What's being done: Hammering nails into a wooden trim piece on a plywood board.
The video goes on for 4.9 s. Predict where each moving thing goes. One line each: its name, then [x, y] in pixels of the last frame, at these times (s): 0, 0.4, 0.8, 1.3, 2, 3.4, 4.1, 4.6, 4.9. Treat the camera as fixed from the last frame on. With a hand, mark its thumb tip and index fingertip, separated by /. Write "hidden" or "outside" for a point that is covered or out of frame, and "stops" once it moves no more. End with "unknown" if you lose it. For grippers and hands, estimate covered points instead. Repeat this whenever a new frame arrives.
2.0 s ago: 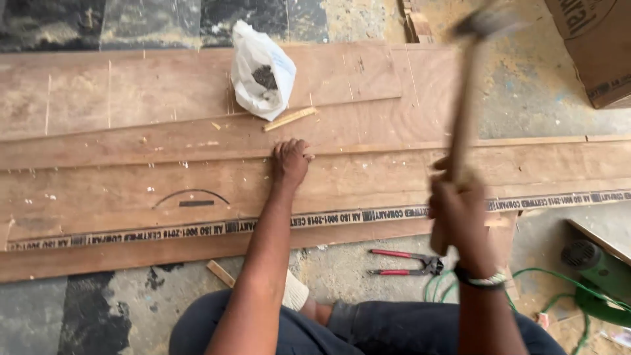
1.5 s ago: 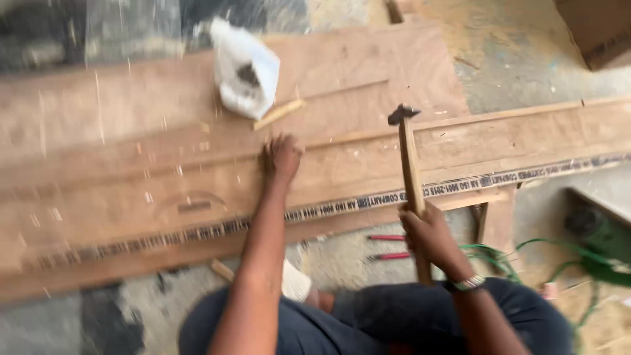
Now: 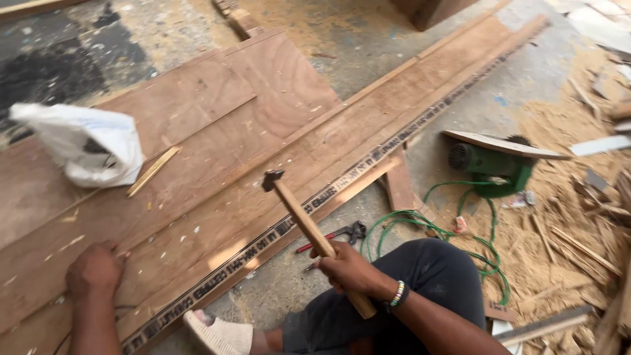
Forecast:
wooden-handled hammer: [314, 235] [308, 236] [314, 219] [309, 210] [321, 250] [250, 287] [171, 258] [163, 251] [203, 260]
small bunch of nails: hidden hidden hidden [31, 158] [195, 271] hidden [182, 264] stops
left hand: [127, 252]/[115, 242] [103, 221]/[85, 216] unknown
right hand: [319, 266]/[313, 261] [314, 274]/[304, 268] [327, 270]/[323, 265] [322, 260]/[314, 256] [323, 277]/[316, 270] [263, 314]/[252, 297] [186, 292]/[185, 266] [181, 287]/[181, 266] [216, 287]/[218, 277]

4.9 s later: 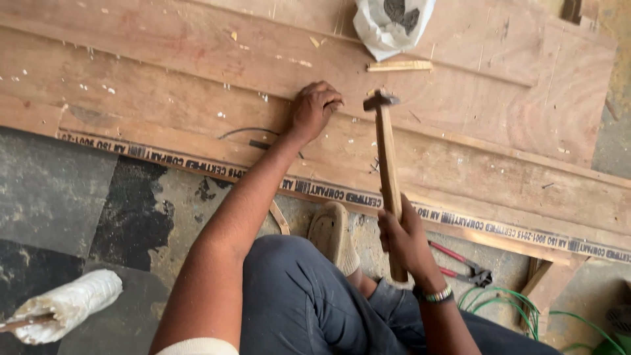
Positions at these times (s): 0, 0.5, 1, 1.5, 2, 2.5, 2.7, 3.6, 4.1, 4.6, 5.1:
wooden-handled hammer: [388, 177] [417, 260] [395, 237] [375, 170] [527, 80] [550, 110] [369, 158] [476, 167] [444, 137] [434, 133] [438, 251]
single steel nail: [328, 106] [344, 106] [344, 106] [344, 106] [344, 106] [344, 106] hidden hidden hidden hidden hidden
left hand: [341, 103]/[341, 101] [323, 107]/[319, 80] [316, 103]/[314, 88] [314, 92]/[314, 93] [312, 95]/[311, 96] [313, 82]/[309, 81] [317, 87]/[317, 88] [309, 86]/[310, 86] [310, 83]/[310, 83] [312, 77]/[313, 78] [308, 82]/[311, 82]
right hand: [380, 209]/[379, 199] [407, 293]/[411, 272] [390, 270]/[388, 247] [369, 204]/[370, 190] [432, 192]/[431, 147] [445, 177]/[438, 166] [374, 188]/[374, 191] [398, 184]/[390, 196] [411, 182]/[413, 168] [402, 180]/[400, 189] [464, 286]/[470, 272]

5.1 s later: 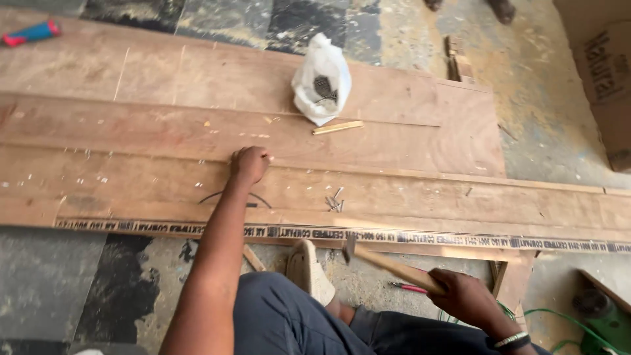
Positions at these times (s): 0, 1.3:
wooden-handled hammer: [404, 271] [405, 286]
left hand: [267, 157]/[270, 157] [224, 227]/[239, 205]
right hand: [428, 292]/[431, 280] [414, 250]/[416, 217]

